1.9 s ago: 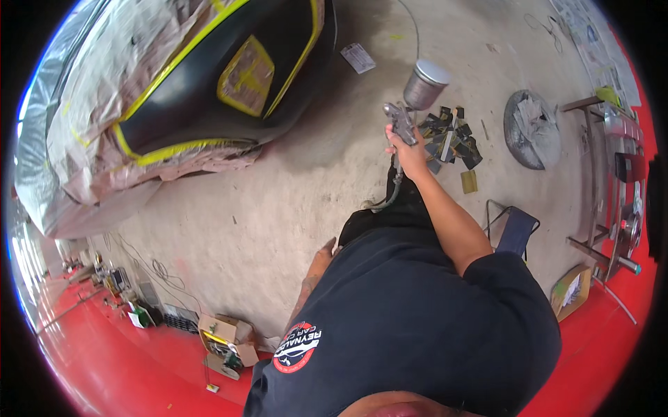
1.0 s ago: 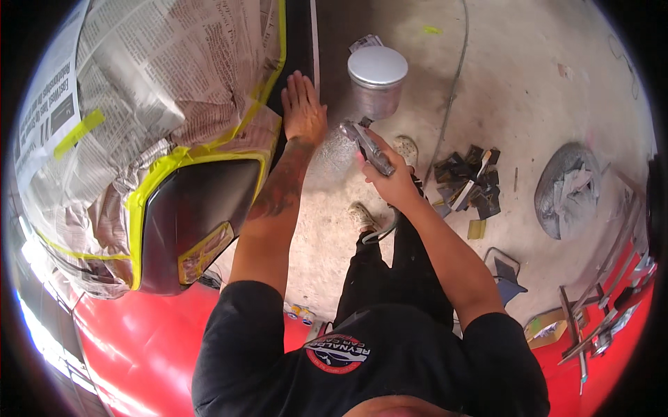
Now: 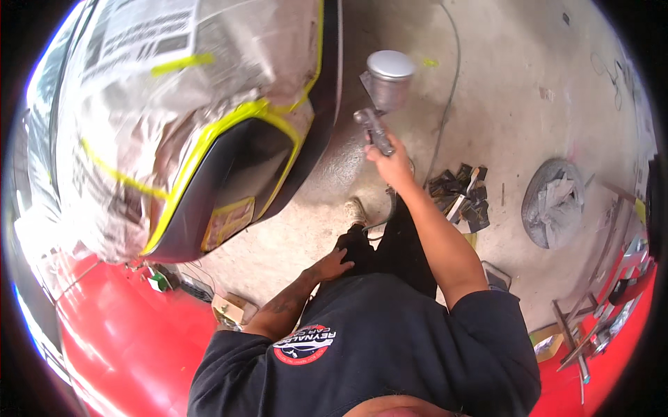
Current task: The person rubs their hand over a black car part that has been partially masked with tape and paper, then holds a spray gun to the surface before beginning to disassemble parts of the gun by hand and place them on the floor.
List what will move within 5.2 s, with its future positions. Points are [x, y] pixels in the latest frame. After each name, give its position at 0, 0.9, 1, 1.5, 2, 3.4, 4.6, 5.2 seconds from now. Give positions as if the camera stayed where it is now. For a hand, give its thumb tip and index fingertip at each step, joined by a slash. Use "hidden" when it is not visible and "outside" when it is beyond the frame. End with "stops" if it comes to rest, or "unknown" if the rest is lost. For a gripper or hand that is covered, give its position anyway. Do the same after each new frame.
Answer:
metal paint spray gun with cup: [376, 127] [318, 293] [312, 297] [330, 355] [348, 366] [359, 360] [340, 364] [345, 366]
round silver cup lid: [390, 64] [346, 266] [330, 269] [314, 362] [325, 407] [345, 363] [334, 368] [336, 370]
left hand: [351, 259]/[344, 248] [296, 281]/[302, 257] [286, 299]/[287, 272] [309, 361]/[328, 364] [318, 411]/[337, 402] [343, 370]/[348, 360] [313, 323]/[314, 321] [328, 399]/[341, 400]
right hand: [366, 146]/[368, 123] [307, 301]/[318, 281] [306, 308]/[314, 288] [342, 345]/[340, 333] [347, 366]/[349, 363] [353, 362]/[361, 356] [341, 363]/[343, 362] [344, 366]/[348, 366]

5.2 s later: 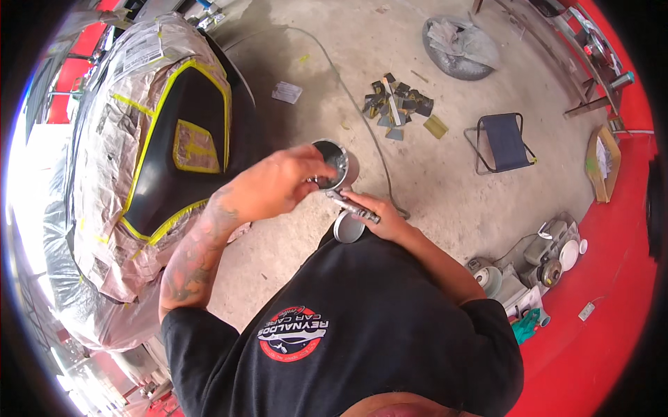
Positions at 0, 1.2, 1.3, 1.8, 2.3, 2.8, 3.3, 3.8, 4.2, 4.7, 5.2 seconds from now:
metal paint spray gun with cup: [350, 204] [376, 168] [376, 168] [374, 170] [376, 177] [372, 178] [376, 175] [371, 177] [374, 177] [374, 182] [368, 186]
round silver cup lid: [349, 226] [370, 202] [369, 202] [371, 206] [377, 210] [373, 210] [373, 210] [372, 212] [371, 213] [370, 216] [367, 218]
left hand: [311, 190]/[332, 178] [356, 143]/[358, 150] [355, 144]/[358, 152] [360, 142]/[354, 161] [362, 151]/[351, 173] [356, 151]/[349, 172] [350, 155]/[359, 158] [345, 168]/[357, 156] [348, 155]/[357, 149] [351, 157]/[358, 152] [350, 159]/[356, 158]
right hand: [354, 214]/[343, 188] [377, 188]/[376, 160] [378, 187]/[377, 160] [379, 190]/[376, 161] [384, 197]/[377, 168] stops

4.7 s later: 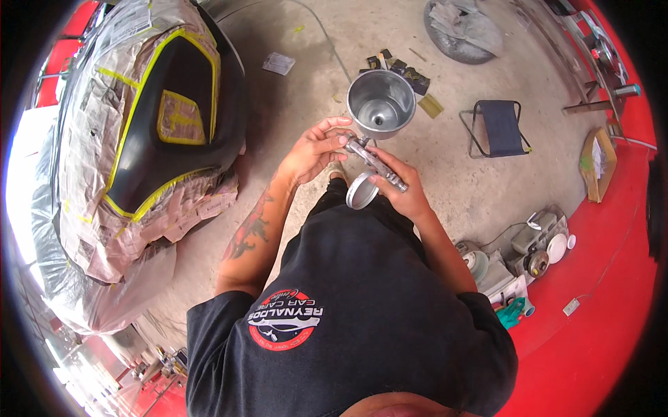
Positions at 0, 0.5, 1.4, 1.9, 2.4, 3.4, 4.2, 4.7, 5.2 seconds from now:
left hand: [343, 128]/[351, 123] [342, 130]/[349, 130] [344, 125]/[348, 129] [345, 128]/[351, 125] [350, 130]/[354, 116] [346, 124]/[351, 116] [348, 125]/[352, 118] [345, 129]/[353, 119] [342, 131]/[352, 138]

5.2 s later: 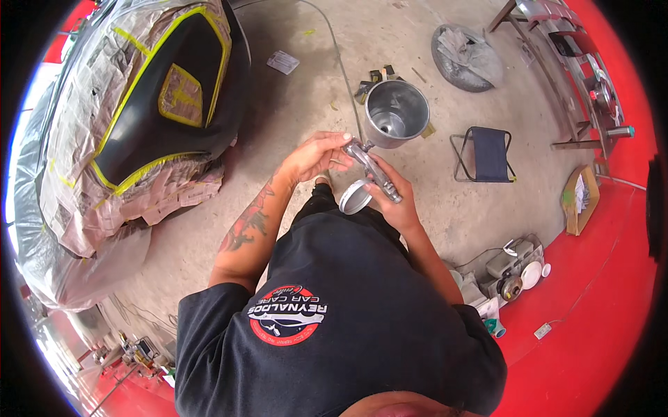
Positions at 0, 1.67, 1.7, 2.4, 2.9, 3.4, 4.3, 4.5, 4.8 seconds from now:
metal paint spray gun with cup: [368, 163] [353, 175] [353, 176] [354, 178] [360, 172] [366, 160] [401, 148] [399, 149] [397, 154]
round silver cup lid: [355, 197] [346, 205] [346, 205] [347, 207] [347, 201] [350, 192] [345, 168] stops
left hand: [349, 132]/[356, 140] [345, 144]/[346, 156] [346, 145]/[347, 156] [343, 148]/[342, 161] [348, 140]/[347, 153] [349, 172]/[361, 177] [345, 162]/[351, 148] stops
right hand: [367, 183]/[371, 153] [355, 194]/[359, 163] [355, 194]/[359, 163] [360, 195]/[363, 166] [359, 188]/[365, 158] [362, 180]/[373, 152] [386, 162]/[407, 146] [384, 163]/[404, 147] [381, 167]/[403, 150]

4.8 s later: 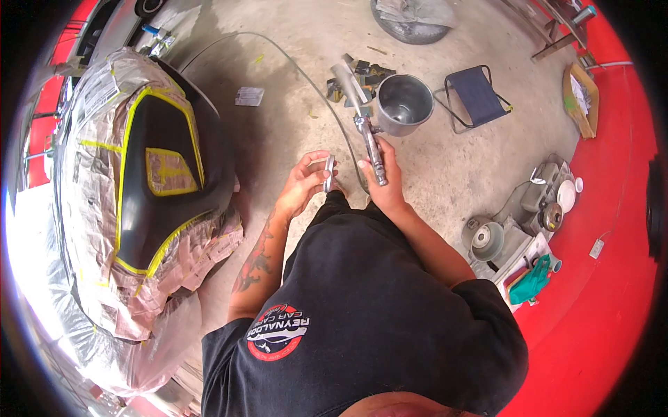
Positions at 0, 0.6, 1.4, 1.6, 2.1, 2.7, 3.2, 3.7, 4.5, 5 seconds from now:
metal paint spray gun with cup: [371, 141] [369, 148] [366, 166] [368, 171] [367, 168] [363, 144] [360, 145] [359, 142] [368, 123] [370, 128]
round silver cup lid: [329, 174] [328, 175] [392, 106] [399, 115] [398, 119] [384, 113] [378, 114] [378, 108] [416, 77] [419, 81]
left hand: [328, 169]/[328, 151] [327, 171]/[328, 153] [388, 127]/[404, 69] [393, 131]/[416, 84] [392, 141]/[422, 98] [357, 167]/[383, 161] [353, 180]/[375, 174] [355, 174]/[372, 169] [369, 183]/[377, 169] [368, 174]/[381, 174]
right hand: [362, 160]/[375, 135] [361, 165]/[374, 135] [355, 170]/[366, 139] [354, 169]/[366, 139] [357, 171]/[365, 143] [358, 165]/[366, 140] [358, 174]/[366, 139] [357, 168]/[364, 133] [357, 147]/[370, 113] [359, 154]/[370, 118]

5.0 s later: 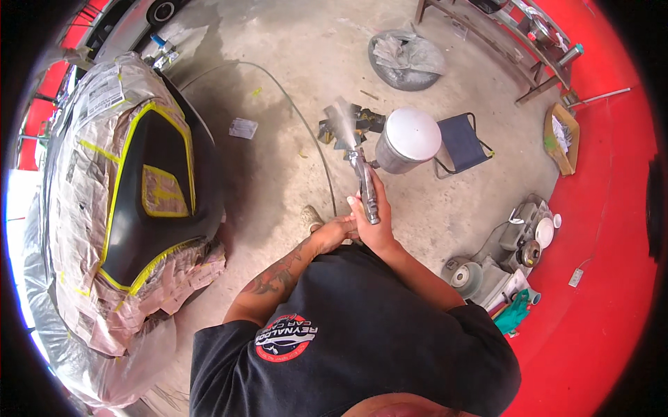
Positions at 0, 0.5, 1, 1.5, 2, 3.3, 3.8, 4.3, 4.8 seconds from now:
metal paint spray gun with cup: [364, 175] [373, 175] [396, 178] [407, 175] [393, 174] [399, 169] [396, 171] [377, 171] [378, 163]
round silver cup lid: [413, 134] [428, 139] [455, 136] [461, 133] [445, 128] [429, 108] [426, 107] [433, 113] [466, 122]
left hand: [359, 218]/[370, 217] [363, 218]/[374, 218] [372, 221]/[380, 225] [375, 237]/[382, 236] [358, 235]/[363, 235] [360, 241]/[368, 236] [360, 239]/[367, 235] [340, 227]/[342, 222] [343, 206]/[354, 193]
right hand: [354, 199]/[367, 166] [357, 198]/[373, 167] [369, 199]/[383, 173] [376, 189]/[382, 185] [360, 183]/[366, 178] [359, 180]/[368, 178] [355, 180]/[362, 180] [357, 189]/[362, 186] [374, 197]/[381, 192]

